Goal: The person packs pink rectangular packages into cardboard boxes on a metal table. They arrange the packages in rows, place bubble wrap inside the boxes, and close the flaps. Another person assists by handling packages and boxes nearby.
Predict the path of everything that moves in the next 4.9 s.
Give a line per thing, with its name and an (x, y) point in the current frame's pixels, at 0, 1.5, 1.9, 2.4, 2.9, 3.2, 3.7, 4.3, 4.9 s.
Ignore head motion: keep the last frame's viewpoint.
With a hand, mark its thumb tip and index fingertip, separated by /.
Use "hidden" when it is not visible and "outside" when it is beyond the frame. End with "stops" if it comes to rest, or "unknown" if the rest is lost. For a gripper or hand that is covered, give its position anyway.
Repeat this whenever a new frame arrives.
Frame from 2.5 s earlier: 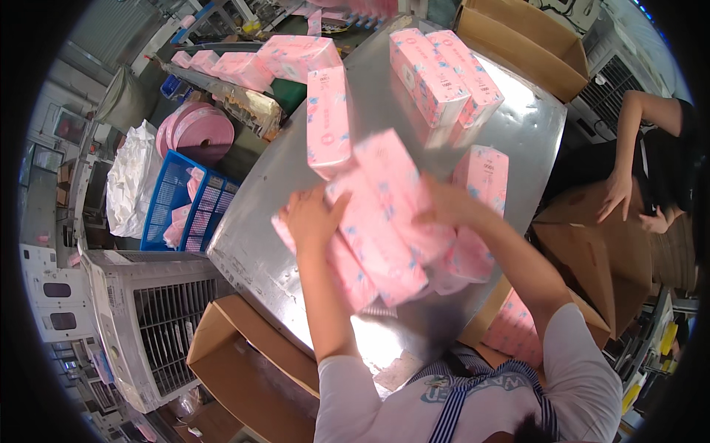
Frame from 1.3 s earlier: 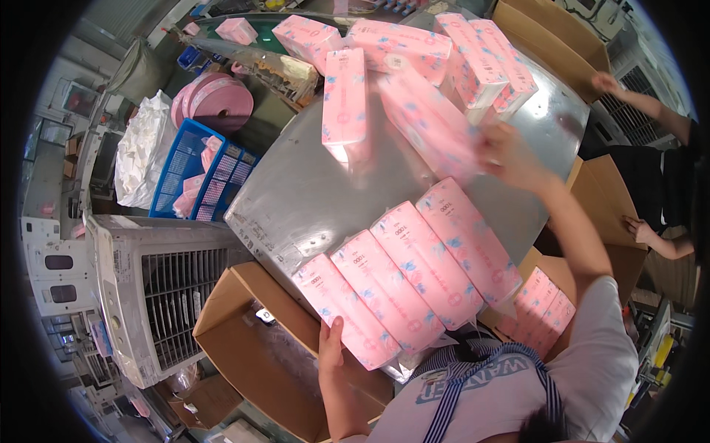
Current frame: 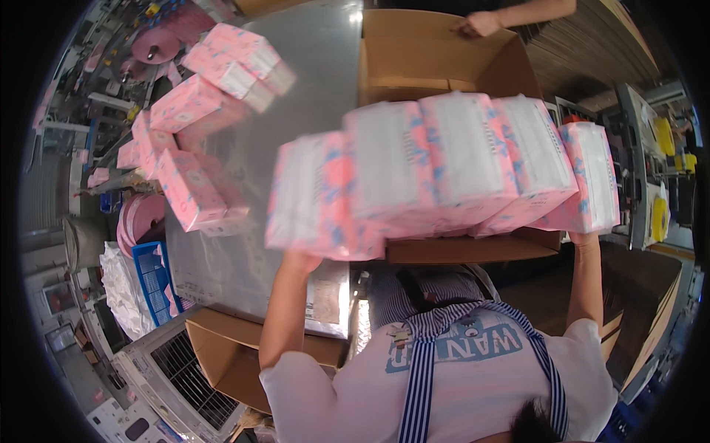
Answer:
row of pink packages: (427, 177) (578, 194) (612, 179) (612, 179) hidden hidden hidden hidden hidden
pink package: (586, 179) (546, 198) (552, 200) hidden hidden hidden hidden hidden hidden
cardboard box: (472, 241) (500, 196) (507, 200) (503, 194) (506, 202) (553, 170) (589, 157) (593, 161) (603, 171)
cardboard box: hidden (579, 373) (579, 373) (579, 373) (579, 373) (579, 373) (579, 373) (581, 376) (564, 384)
left hand: (294, 213)/(314, 197) (374, 197)/(356, 181) (448, 226)/(454, 197) (440, 208)/(421, 169) (433, 212)/(418, 206) (497, 183)/(476, 158) (543, 144)/(529, 121) (565, 137)/(561, 123) (509, 208)/(506, 193)
right hand: (589, 187)/(573, 165) (542, 183)/(542, 173) (553, 224)/(564, 209) (526, 204)/(532, 185) (549, 189)/(557, 189) (576, 148)/(584, 145) (588, 164)/(594, 157) (587, 342)/(592, 343) (563, 353)/(567, 354)

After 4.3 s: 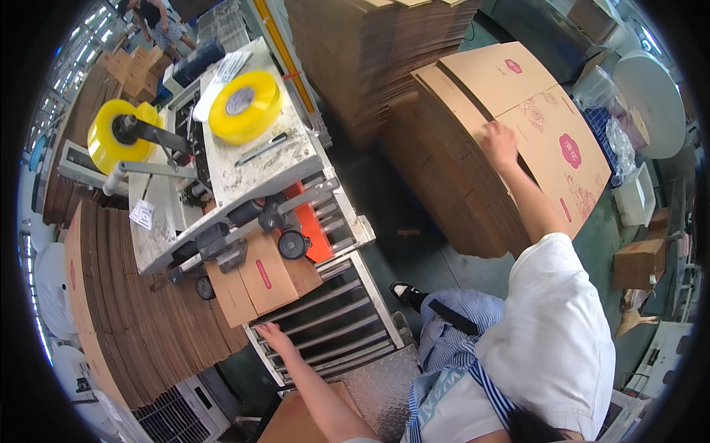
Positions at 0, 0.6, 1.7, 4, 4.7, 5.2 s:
cardboard box: (262, 275) (259, 243) hidden hidden hidden hidden
cardboard box: (538, 127) (549, 144) outside (390, 419) (400, 429) (409, 432)
left hand: (267, 323)/(255, 324) (383, 367)/(369, 364) outside outside/(403, 437) outside outside
right hand: (489, 138)/(487, 127) (511, 171)/(511, 160) outside (346, 333)/(354, 330) (358, 368)/(331, 369) (374, 374)/(364, 368)

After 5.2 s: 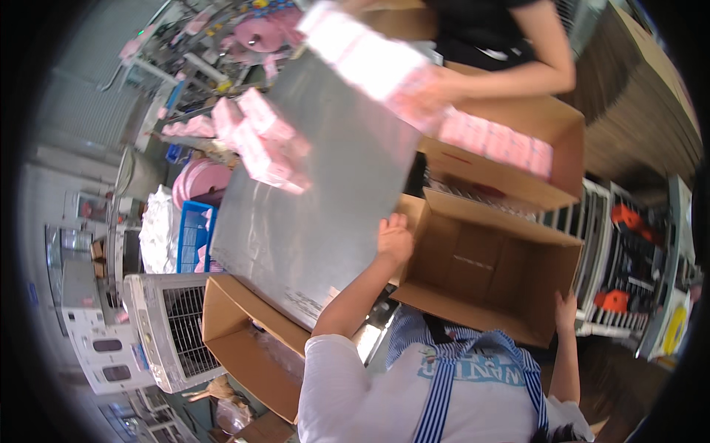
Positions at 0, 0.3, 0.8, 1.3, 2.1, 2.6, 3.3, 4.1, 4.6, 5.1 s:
cardboard box: (486, 269) (490, 254) (484, 239) stops
pair of pink packages: (264, 142) (252, 142) (286, 172) (351, 225) (437, 244) stops
pair of pink packages: hidden hidden hidden (242, 131) (242, 131) (241, 129) (289, 157) (289, 171) (478, 239) (531, 244)
pink package: hidden hidden hidden hidden (221, 129) (221, 129) (246, 146) (282, 206) (393, 241) (475, 247)
left hand: (404, 240)/(399, 232) (292, 151)/(276, 147) (310, 205)/(301, 195) (332, 246)/(339, 226) (407, 219)/(408, 212) (282, 172)/(253, 168) (278, 138)/(269, 135) (266, 217)/(284, 210) (398, 227)/(416, 229) (473, 259)/(474, 245)
right hand: (560, 291)/(564, 284) (566, 266)/(582, 247) (356, 169)/(360, 153) (406, 234)/(404, 221) (459, 275)/(465, 267) (324, 151)/(312, 139) (357, 202)/(353, 193) (376, 160)/(375, 162) (525, 266)/(515, 253) (508, 275)/(521, 265)

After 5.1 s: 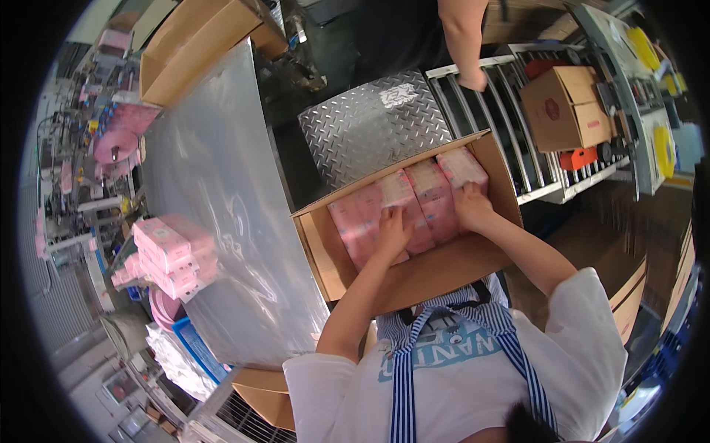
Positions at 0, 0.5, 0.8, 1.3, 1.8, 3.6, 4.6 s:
cardboard box: (408, 221) (408, 221) (382, 243) (381, 243) (394, 230) (420, 208) (420, 208)
pair of pink packages: (447, 194) (443, 190) (406, 228) (406, 228) (406, 228) (406, 228) hidden
small clear plastic packet: hidden hidden hidden (343, 362) (330, 369) hidden hidden
left hand: (407, 222)/(399, 209) (366, 248)/(355, 230) (314, 390)/(310, 390) (349, 355)/(343, 361) (335, 371)/(336, 367) (206, 315)/(194, 316) (172, 303)/(170, 304)
right hand: (452, 214)/(459, 195) (437, 164)/(440, 152) (368, 266)/(358, 258) (384, 257)/(386, 253) (388, 249)/(389, 246) (405, 204)/(402, 199) (188, 226)/(186, 223)

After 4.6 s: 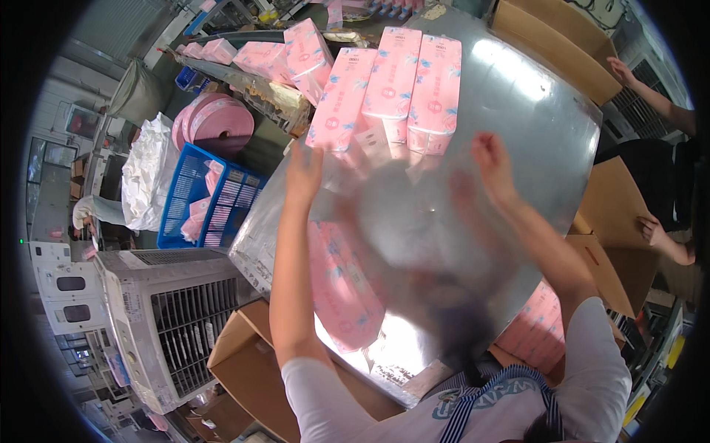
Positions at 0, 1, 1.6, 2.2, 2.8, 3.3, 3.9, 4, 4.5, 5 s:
pink package: (342, 286) (329, 273) (333, 348) (341, 358) (343, 340) (325, 368) (322, 377) (317, 379) (412, 338) (539, 310)
three pink packages: (390, 91) (496, 264) (406, 296) (411, 317) (434, 310) (439, 333) (430, 340) (427, 341) (512, 377) (563, 349)
pink package: hidden (408, 91) (408, 91) (463, 156) (527, 278) (559, 305) (551, 303) (550, 304) (621, 389) (605, 369)
left hand: (318, 149)/(300, 143) (389, 266)/(367, 237) (338, 335)/(312, 312) (340, 309)/(312, 295) (325, 306)/(341, 296) (320, 347)/(324, 328) (329, 357)/(333, 340) (328, 361)/(331, 344) (449, 311)/(455, 294) (530, 311)/(523, 295)
right hand: (476, 143)/(475, 137) (543, 291)/(548, 260) (441, 259)/(432, 237) (499, 204)/(490, 194) (542, 239)/(510, 236) unknown

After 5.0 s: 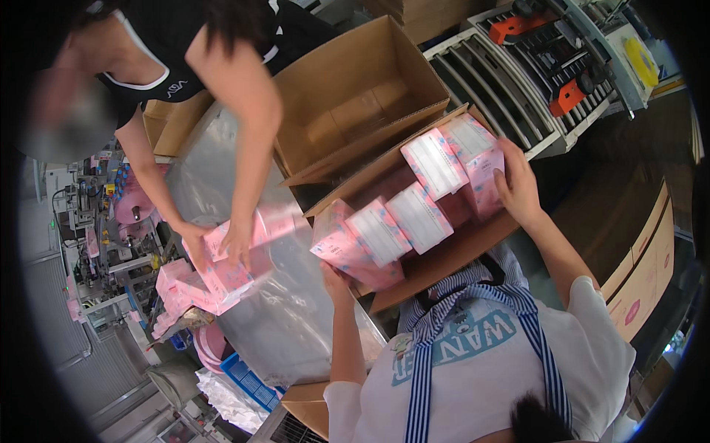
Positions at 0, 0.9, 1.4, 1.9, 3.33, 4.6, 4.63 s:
cardboard box: (416, 216) (416, 216) (416, 216) (416, 216) (445, 195) (466, 177) (467, 174)
pink package: (338, 244) (339, 239) (339, 239) (350, 241) (357, 236) hidden hidden
three pink packages: (416, 213) (404, 193) (416, 218) (417, 211) (413, 209) hidden hidden
left hand: (329, 257)/(332, 244) (369, 224)/(373, 206) (367, 208)/(373, 188) (342, 240)/(347, 205) (384, 226)/(371, 206) (431, 203)/(417, 180) (430, 203)/(417, 180)
right hand: (494, 170)/(497, 144) (420, 207)/(415, 196) (409, 204)/(398, 197) (438, 175)/(430, 164) (497, 160)/(495, 146) (510, 204)/(503, 179) (504, 197)/(499, 173)

